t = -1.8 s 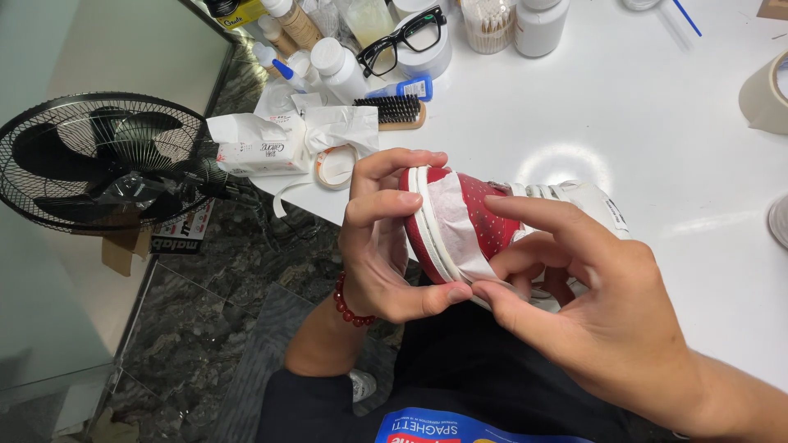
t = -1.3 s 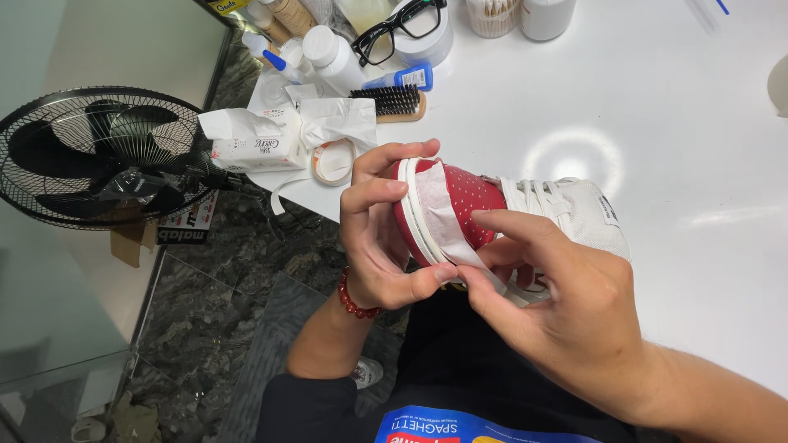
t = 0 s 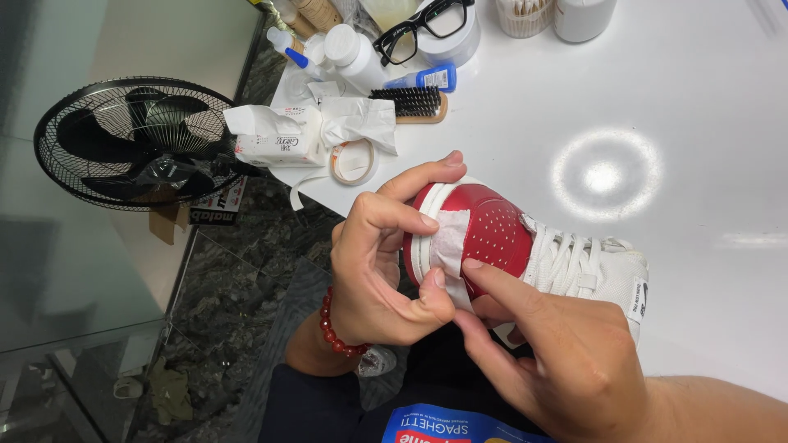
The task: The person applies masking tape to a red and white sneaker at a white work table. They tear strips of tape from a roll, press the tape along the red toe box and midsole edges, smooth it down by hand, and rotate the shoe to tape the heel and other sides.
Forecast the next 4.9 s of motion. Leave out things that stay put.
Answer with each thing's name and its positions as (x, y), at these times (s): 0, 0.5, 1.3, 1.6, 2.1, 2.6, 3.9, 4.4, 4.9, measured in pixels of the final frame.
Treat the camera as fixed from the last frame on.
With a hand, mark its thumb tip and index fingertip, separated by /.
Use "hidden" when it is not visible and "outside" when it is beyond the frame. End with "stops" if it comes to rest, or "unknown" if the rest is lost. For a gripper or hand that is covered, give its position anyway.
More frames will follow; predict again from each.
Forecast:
red and white sneaker: (527, 256) (528, 257) (535, 258) (531, 251) (527, 242) (529, 243) (540, 217) (535, 213) (540, 209)
roll of cream masking tape: hidden hidden hidden hidden (520, 340) (516, 338) (510, 305) (510, 303) (513, 299)
left hand: (440, 264)/(419, 219) (425, 275)/(432, 219) (430, 268)/(442, 211) (450, 277)/(458, 223) (457, 271)/(469, 221) (472, 278)/(465, 226) (479, 223)/(469, 148) (472, 219)/(466, 145) (471, 211)/(470, 145)
right hand: (463, 317)/(476, 264) (462, 315)/(473, 262) (482, 312)/(495, 253) (499, 302)/(511, 261) (502, 292)/(518, 265) (497, 295)/(519, 266) (512, 258)/(514, 251) stops

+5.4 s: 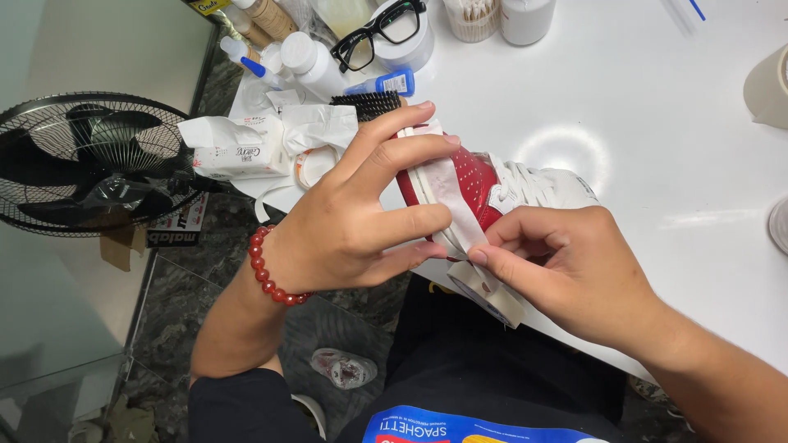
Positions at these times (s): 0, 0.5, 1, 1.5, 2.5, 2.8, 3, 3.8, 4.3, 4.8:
red and white sneaker: (499, 199) (495, 199) (493, 198) (486, 197) (488, 194) (483, 192) stops
roll of cream masking tape: (486, 293) (483, 290) (481, 288) (479, 287) (482, 284) (478, 284) (480, 283) (477, 279) (492, 292) (490, 289)
left hand: (447, 255)/(439, 219) (442, 256)/(446, 210) (437, 253)/(438, 211) (426, 254)/(431, 214) (435, 206)/(416, 208) (437, 204)/(433, 197) (434, 202)/(423, 201) (423, 196)/(420, 193) stops
right hand: (479, 254)/(480, 257) (471, 248)/(476, 245) (468, 243)/(481, 236) (469, 246)/(479, 241) (469, 250)/(478, 242) (471, 247)/(477, 237) (469, 249)/(474, 239) (474, 250)/(479, 244) (474, 237)/(488, 243) (471, 236)/(486, 241)

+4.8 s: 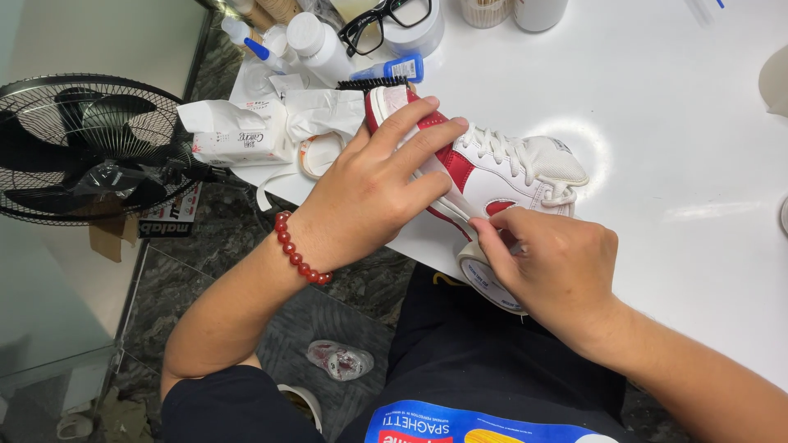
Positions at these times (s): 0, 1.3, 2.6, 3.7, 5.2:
red and white sneaker: (484, 177) (472, 165) (475, 190) (473, 188) (478, 194)
left hand: (429, 189)/(428, 182) (416, 171)/(426, 160) (413, 211)/(419, 184) (415, 197)/(424, 183) (417, 208)/(432, 186)
right hand: (476, 224)/(491, 229) (471, 200)/(485, 199) (503, 270)/(483, 219) (552, 257)/(511, 215) (519, 273)/(500, 235)

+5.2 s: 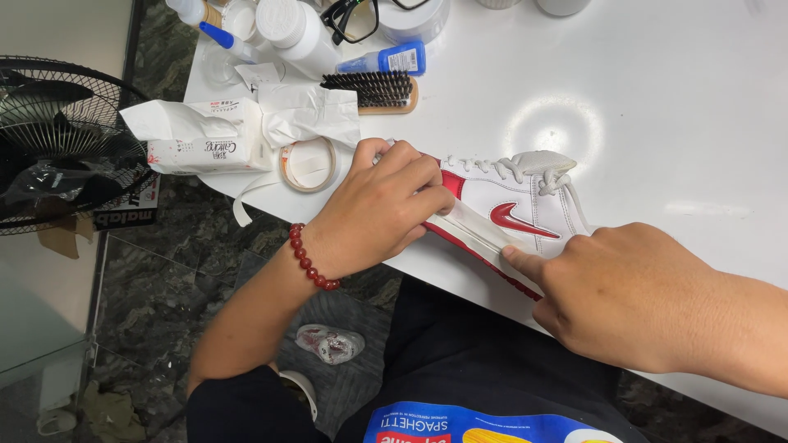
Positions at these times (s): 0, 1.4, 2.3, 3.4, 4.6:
left hand: (424, 224)/(444, 204) (426, 214)/(442, 199) (439, 216)/(456, 213) (432, 218)/(459, 198) (443, 214)/(465, 213)

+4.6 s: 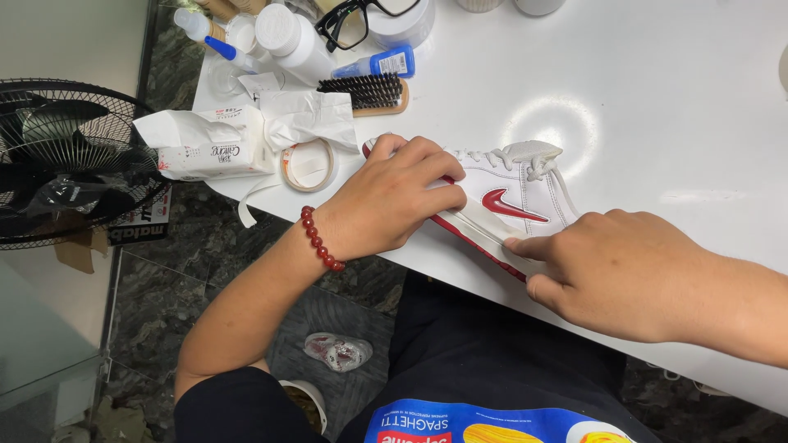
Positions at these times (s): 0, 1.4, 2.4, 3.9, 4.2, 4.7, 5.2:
right hand: (539, 282)/(515, 253) (533, 275)/(520, 259) (540, 282)/(518, 248) (555, 290)/(527, 255) (562, 287)/(535, 259) (542, 293)/(526, 249) (556, 302)/(524, 246)

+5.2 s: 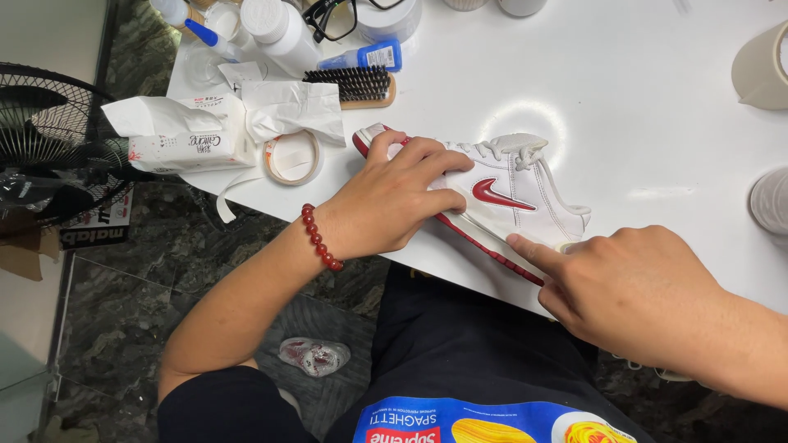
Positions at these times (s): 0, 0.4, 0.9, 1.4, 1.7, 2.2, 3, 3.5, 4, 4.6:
roll of cream masking tape: (576, 256) (605, 274) (600, 273) (585, 268) (583, 269) (584, 264) (596, 260) (614, 262) stops
left hand: (433, 209)/(455, 208) (431, 209)/(457, 209) (432, 212)/(457, 213) (434, 216)/(461, 208) (461, 220)/(477, 182) (479, 208)/(504, 156) (491, 218)/(540, 122) (496, 221)/(537, 124) stops
right hand: (548, 293)/(515, 241) (549, 297)/(523, 239) (547, 293)/(524, 237) (538, 297)/(518, 234) (535, 294)/(513, 234) (541, 292)/(521, 232) (549, 287)/(531, 239) (559, 295)/(542, 238) (561, 285)/(543, 237) (563, 286)/(545, 238)

